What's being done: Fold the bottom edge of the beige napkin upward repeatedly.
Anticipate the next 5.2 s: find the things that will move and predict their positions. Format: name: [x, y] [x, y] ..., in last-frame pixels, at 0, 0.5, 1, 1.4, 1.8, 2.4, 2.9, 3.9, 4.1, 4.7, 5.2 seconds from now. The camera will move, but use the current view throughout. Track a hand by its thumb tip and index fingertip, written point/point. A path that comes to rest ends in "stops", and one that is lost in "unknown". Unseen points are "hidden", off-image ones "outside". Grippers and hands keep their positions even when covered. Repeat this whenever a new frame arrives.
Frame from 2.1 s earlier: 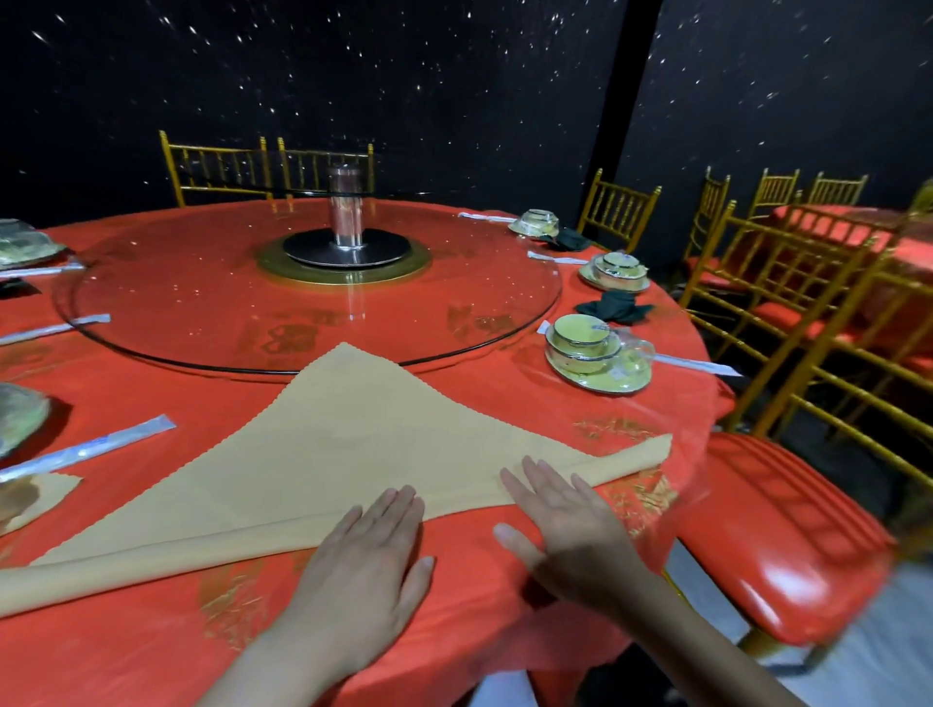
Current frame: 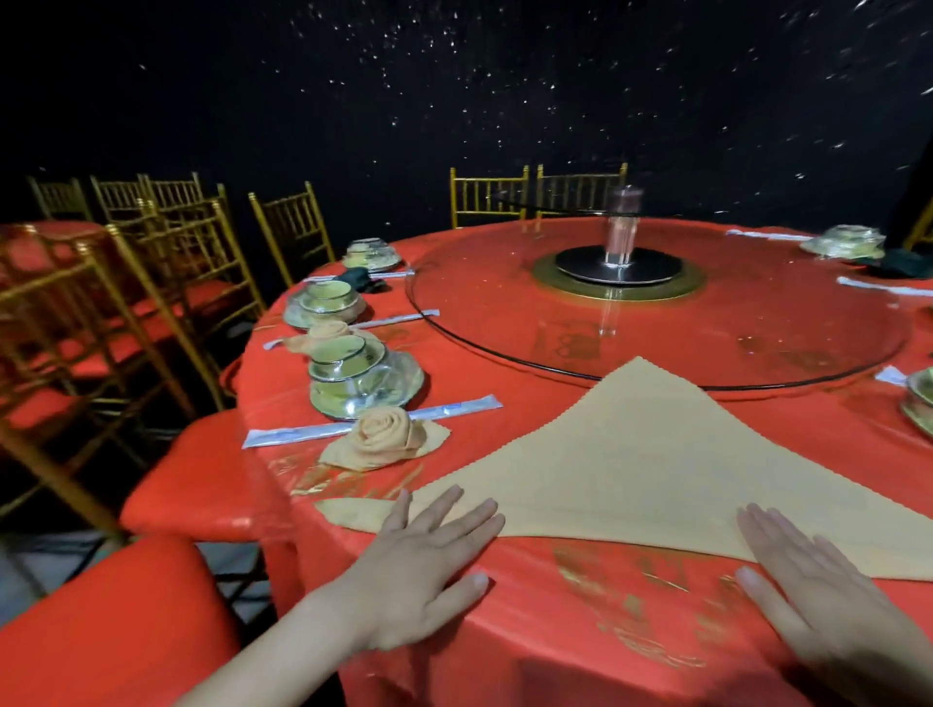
beige cloth napkin: [649, 474] [643, 472] [651, 485] [641, 498] [642, 495] [655, 503] [648, 496] [644, 502] [631, 498] [632, 499] [643, 506]
left hand: [482, 580]/[504, 509] [478, 532]/[471, 516] [543, 529]/[540, 529] [543, 507]/[533, 500] [754, 619]/[723, 579] [746, 621]/[729, 593] [734, 614]/[724, 579] [549, 599]/[567, 524] [502, 592]/[525, 524] [446, 532]/[447, 521] [426, 512]/[435, 510]

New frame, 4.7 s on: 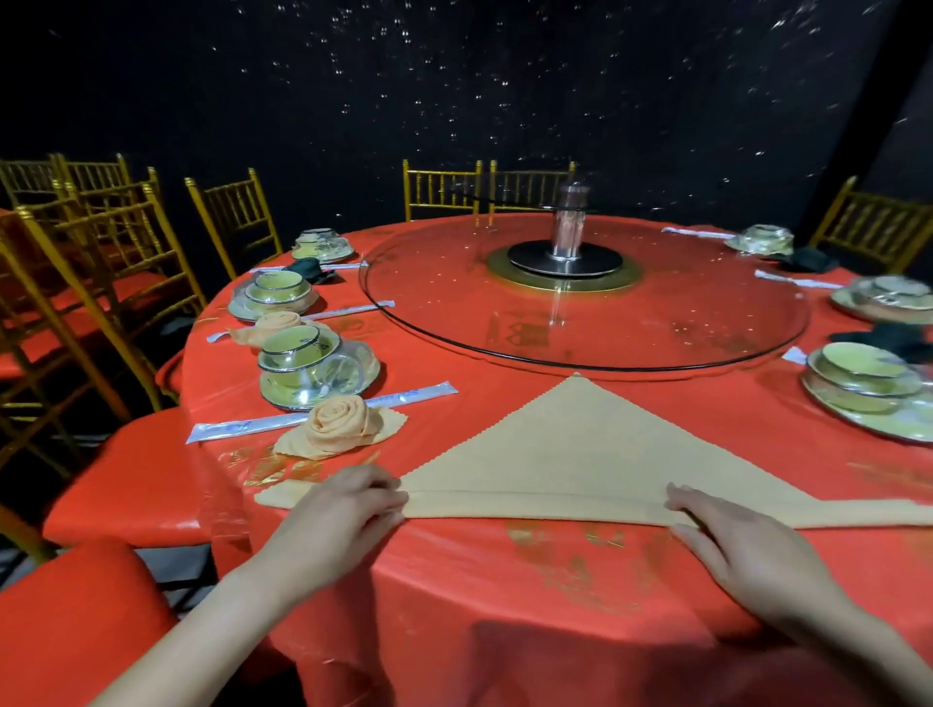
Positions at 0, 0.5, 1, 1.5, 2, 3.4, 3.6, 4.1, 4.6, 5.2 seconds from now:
beige cloth napkin: [580, 469] [590, 476] [591, 461] [597, 466] [603, 468] [585, 469] [579, 467] [582, 469] [582, 471] [577, 461]
left hand: [408, 510]/[408, 502] [387, 495]/[396, 492] [598, 504]/[602, 481] [684, 557]/[663, 508] [686, 559]/[649, 533] [456, 540]/[453, 466] [405, 538]/[408, 463] [461, 501]/[452, 488] [514, 482]/[507, 487] [672, 522]/[637, 467]
right hand: [667, 515]/[655, 482] [679, 510]/[678, 527] [665, 510]/[666, 510] [714, 542]/[676, 477] [839, 536]/[832, 493] [653, 549]/[650, 500] [659, 543]/[650, 471] [669, 560]/[634, 472] [661, 499]/[651, 493] [656, 483]/[648, 464]

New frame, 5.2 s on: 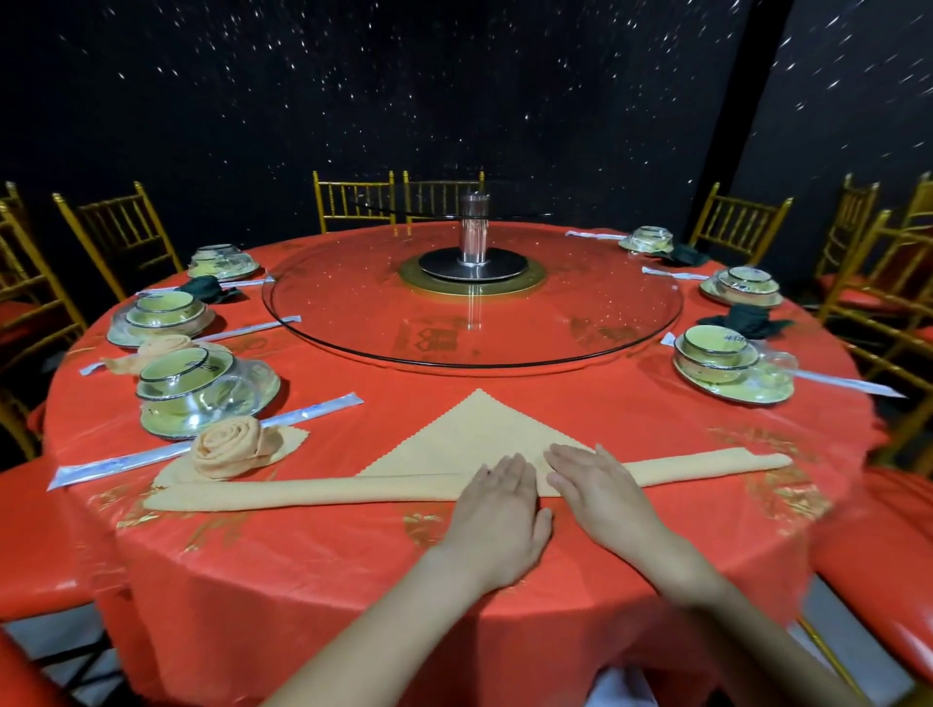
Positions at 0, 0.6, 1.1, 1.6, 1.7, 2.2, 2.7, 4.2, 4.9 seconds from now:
beige cloth napkin: [474, 455] [478, 458] [487, 454] [470, 464] [466, 463] [465, 460] [469, 473] [497, 453] [553, 445]
left hand: [554, 500]/[529, 454] [556, 516]/[536, 452] [525, 527]/[500, 455] [422, 536]/[422, 465] [375, 539]/[389, 467] [318, 519]/[318, 492] [302, 495]/[306, 499] [488, 490]/[479, 501] [588, 512]/[566, 487]
right hand: [542, 467]/[540, 450] [690, 478]/[693, 447] [651, 468]/[657, 424] [525, 518]/[494, 455] [525, 516]/[495, 455] [510, 489]/[497, 451] [524, 478]/[522, 485] [674, 466]/[658, 434] [606, 483]/[592, 439]

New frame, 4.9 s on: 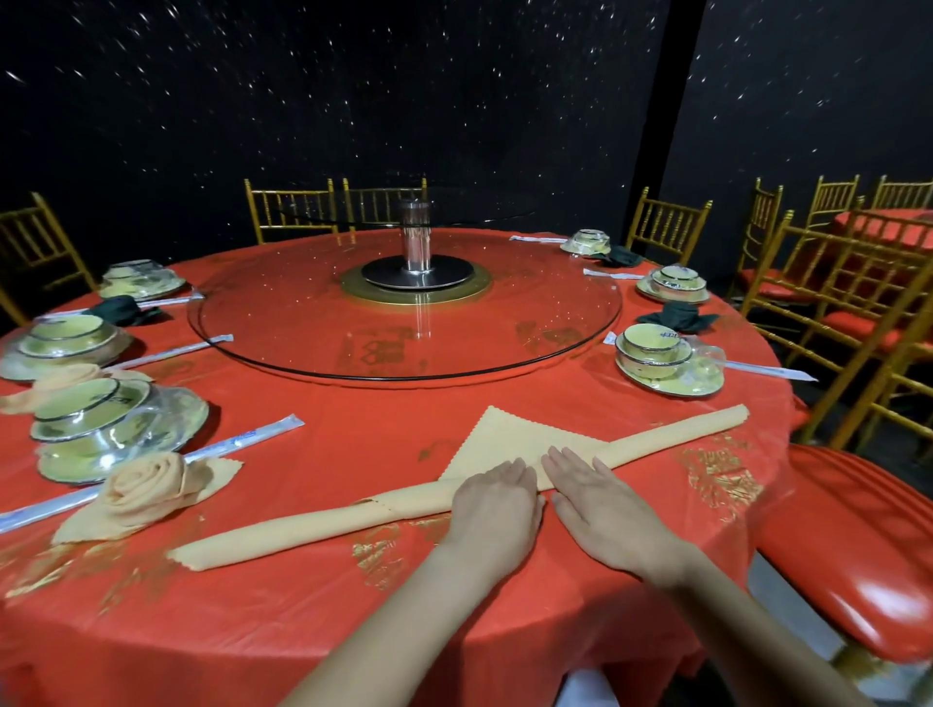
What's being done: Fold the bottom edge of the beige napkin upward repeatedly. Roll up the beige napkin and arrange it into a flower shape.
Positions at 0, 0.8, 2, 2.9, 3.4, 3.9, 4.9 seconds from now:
beige cloth napkin: [503, 455] [493, 474] [585, 455] [595, 447] [598, 448] [594, 455] [602, 454]
left hand: [540, 521]/[519, 496] [306, 593]/[334, 505] [413, 540]/[459, 514] [471, 519]/[478, 489] [478, 515]/[485, 493] [453, 537]/[457, 534] [512, 504]/[515, 484]
right hand: [556, 490]/[541, 445] [573, 502]/[551, 469] [449, 557]/[460, 536] [453, 535]/[465, 527] [457, 558]/[470, 536] [474, 539]/[476, 551] [490, 547]/[511, 520]

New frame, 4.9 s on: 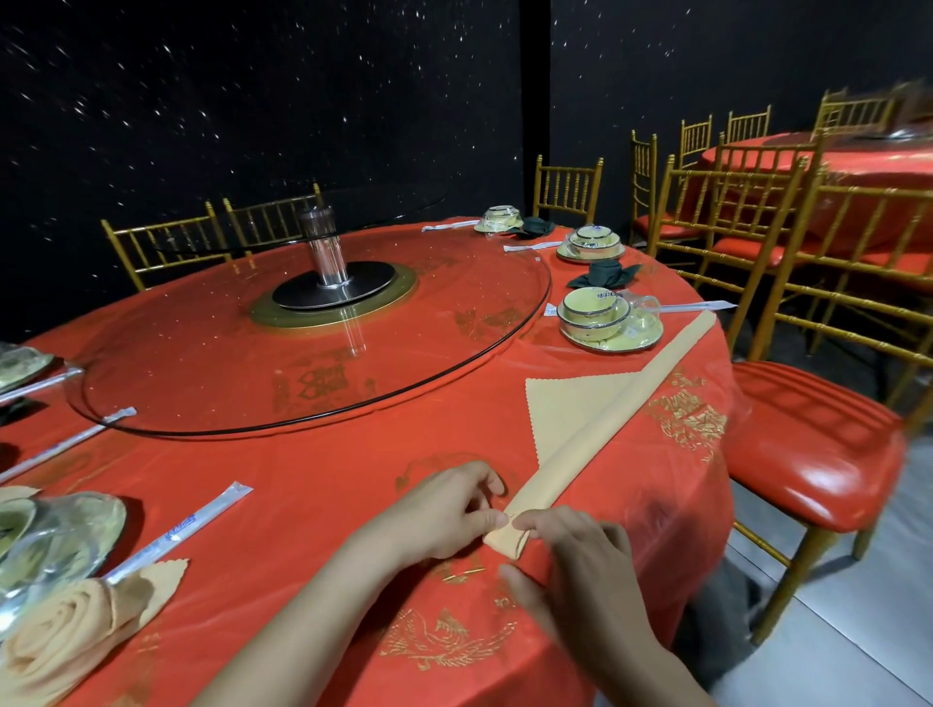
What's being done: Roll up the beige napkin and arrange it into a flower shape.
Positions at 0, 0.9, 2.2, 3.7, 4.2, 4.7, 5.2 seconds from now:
beige cloth napkin: [586, 433] [588, 425] [595, 442] [594, 464] [603, 447] [613, 428] [579, 495]
left hand: [509, 510]/[505, 487] [528, 494]/[536, 484] [555, 470]/[562, 455] [590, 492]/[589, 456] [598, 463]/[604, 432] [613, 441]/[619, 415] [562, 510]/[592, 498]
right hand: [501, 565]/[515, 528] [545, 516]/[551, 507] [572, 521]/[574, 483] [601, 490]/[597, 483] [611, 476]/[610, 451] [622, 454]/[623, 423] [577, 533]/[581, 494]

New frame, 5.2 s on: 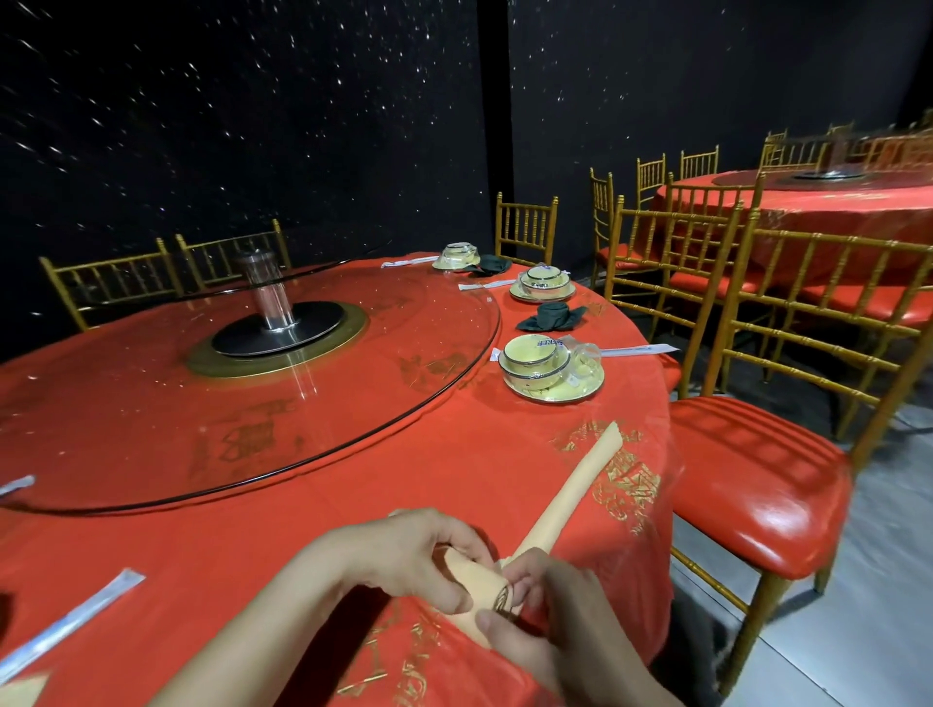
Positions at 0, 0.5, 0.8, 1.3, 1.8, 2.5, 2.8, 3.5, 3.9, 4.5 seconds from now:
beige cloth napkin: [488, 585] [510, 565] [530, 542] [555, 503] [583, 462] [614, 435] [623, 427] [485, 489] [354, 575] [342, 575]
left hand: [466, 607]/[503, 587] [517, 582]/[521, 540] [531, 562]/[550, 520] [550, 515]/[557, 480] [572, 459]/[575, 446] [603, 429]/[612, 417] [605, 441]/[634, 392] [487, 517]/[482, 470] [377, 607]/[354, 540] [351, 586]/[341, 537]
right hand: [483, 632]/[494, 582] [518, 592]/[512, 558] [523, 581]/[528, 524] [570, 500]/[563, 482] [591, 472]/[588, 451] [659, 433]/[624, 421] [622, 442]/[623, 407] [489, 518]/[484, 469] [367, 601]/[351, 541] [366, 609]/[340, 559]

